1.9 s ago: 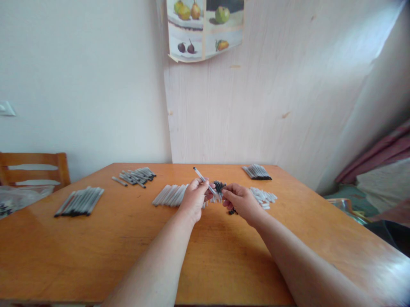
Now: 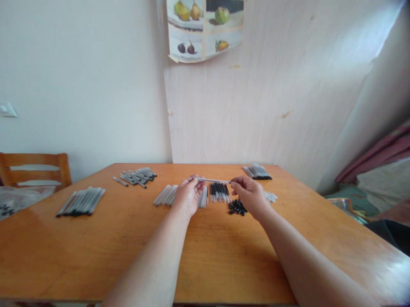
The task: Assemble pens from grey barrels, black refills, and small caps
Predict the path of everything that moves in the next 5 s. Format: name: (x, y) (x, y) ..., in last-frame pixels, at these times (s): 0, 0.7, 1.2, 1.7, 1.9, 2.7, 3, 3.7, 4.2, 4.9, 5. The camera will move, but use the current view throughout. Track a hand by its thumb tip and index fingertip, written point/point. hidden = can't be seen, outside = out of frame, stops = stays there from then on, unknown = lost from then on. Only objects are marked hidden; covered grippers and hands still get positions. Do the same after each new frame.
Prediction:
grey pen with black end cap: (212, 181) (210, 186) (223, 172) hidden hidden hidden hidden hidden hidden hidden hidden
left hand: (198, 180)/(196, 177) (196, 175)/(193, 179) (207, 181)/(203, 180) (225, 197)/(225, 200) (226, 199)/(226, 202) (226, 200)/(226, 204) (226, 201)/(226, 203) (224, 199)/(224, 203) (224, 199)/(224, 202) (212, 187)/(211, 189) (209, 186)/(207, 187)
right hand: (233, 184)/(232, 184) (227, 194)/(226, 196) (238, 182)/(239, 187) (268, 174)/(268, 179) (266, 174)/(267, 178) (261, 172)/(260, 174) (260, 173)/(261, 175) (258, 174)/(259, 177) (261, 171)/(263, 175) (259, 174)/(259, 177) (255, 176)/(255, 178)

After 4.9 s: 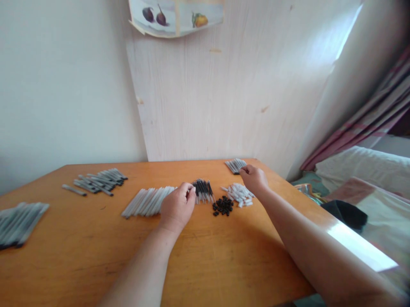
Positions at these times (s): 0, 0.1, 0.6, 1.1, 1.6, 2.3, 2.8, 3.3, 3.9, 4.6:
translucent grey pen barrel: hidden hidden (187, 199) (187, 199) (187, 199) (189, 203) (191, 204) (193, 205) (197, 202) (194, 189)
left hand: (194, 190)/(193, 192) (190, 189)/(189, 189) (172, 180)/(171, 182) (167, 179)/(168, 181) (171, 179)/(172, 181) (171, 179)/(172, 181) (172, 179)/(172, 181) (174, 180)/(175, 182) (175, 181)/(176, 183) (187, 181)/(187, 184)
right hand: (242, 171)/(242, 174) (238, 173)/(238, 175) (217, 189)/(217, 192) (191, 213)/(185, 205) (185, 220)/(187, 214) (192, 214)/(195, 213) (197, 214)/(202, 217) (198, 216)/(203, 217) (205, 209)/(209, 212) (207, 196)/(209, 199)

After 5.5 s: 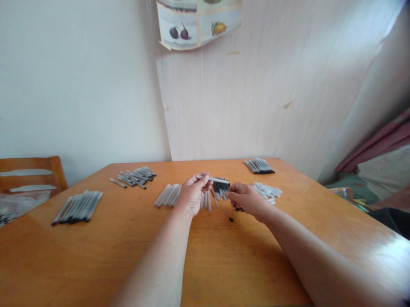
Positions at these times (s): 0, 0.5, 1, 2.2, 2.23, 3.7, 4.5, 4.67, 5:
translucent grey pen barrel: (213, 179) (219, 183) (216, 180) (204, 178) (204, 178) (205, 178) (213, 178) (215, 178) (210, 178)
thin black pen refill: hidden hidden hidden hidden hidden (215, 195) (218, 192) (218, 191) (219, 188)
left hand: (209, 177)/(207, 176) (218, 185)/(217, 181) (216, 187)/(217, 185) (207, 181)/(206, 180) (207, 181)/(206, 180) (207, 182)/(206, 181) (215, 182)/(213, 179) (217, 183)/(215, 180) (212, 181)/(211, 178)
right hand: (226, 194)/(229, 197) (237, 178)/(236, 183) (226, 208)/(229, 209) (227, 202)/(226, 202) (225, 202)/(225, 202) (225, 205)/(227, 206) (223, 200)/(224, 202) (223, 202)/(221, 197) (228, 191)/(221, 191)

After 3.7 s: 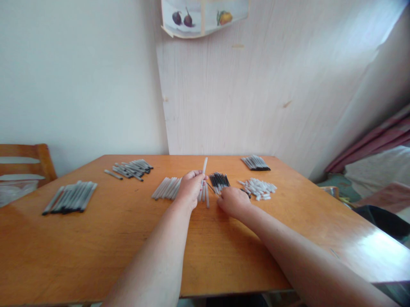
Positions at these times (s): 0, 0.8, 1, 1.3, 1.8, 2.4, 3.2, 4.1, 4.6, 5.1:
translucent grey pen barrel: (204, 171) (212, 172) (215, 172) (210, 172) (215, 175) (221, 180) (223, 184) stops
thin black pen refill: (213, 189) (216, 186) (217, 184) (218, 182) (245, 165) (251, 161) (249, 166) (232, 178) hidden hidden
left hand: (206, 176)/(205, 175) (215, 176)/(213, 173) (216, 177)/(214, 174) (212, 175)/(210, 172) (217, 180)/(217, 178) (220, 185)/(222, 182) (223, 188)/(225, 185) (227, 188)/(227, 186) stops
right hand: (222, 198)/(224, 200) (221, 193)/(222, 196) (221, 195)/(218, 191) (227, 185)/(220, 185) (260, 159)/(257, 159) (271, 155)/(268, 155) (265, 157)/(266, 157) (241, 172)/(237, 171) (237, 176)/(231, 170) (236, 177)/(231, 170)

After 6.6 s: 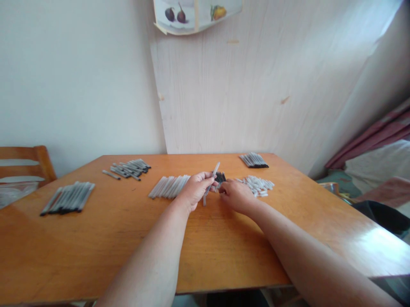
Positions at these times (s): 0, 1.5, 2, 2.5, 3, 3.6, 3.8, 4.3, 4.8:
translucent grey pen barrel: (213, 177) (223, 183) stops
left hand: (216, 179)/(217, 179) (225, 189)/(227, 187) stops
right hand: (224, 193)/(223, 194) (237, 172)/(235, 169) (237, 173)/(234, 170) (236, 172)/(234, 170) (236, 171)/(233, 172) (235, 171)/(233, 174) (235, 171)/(234, 176) (234, 171)/(236, 177) (239, 166)/(236, 172)

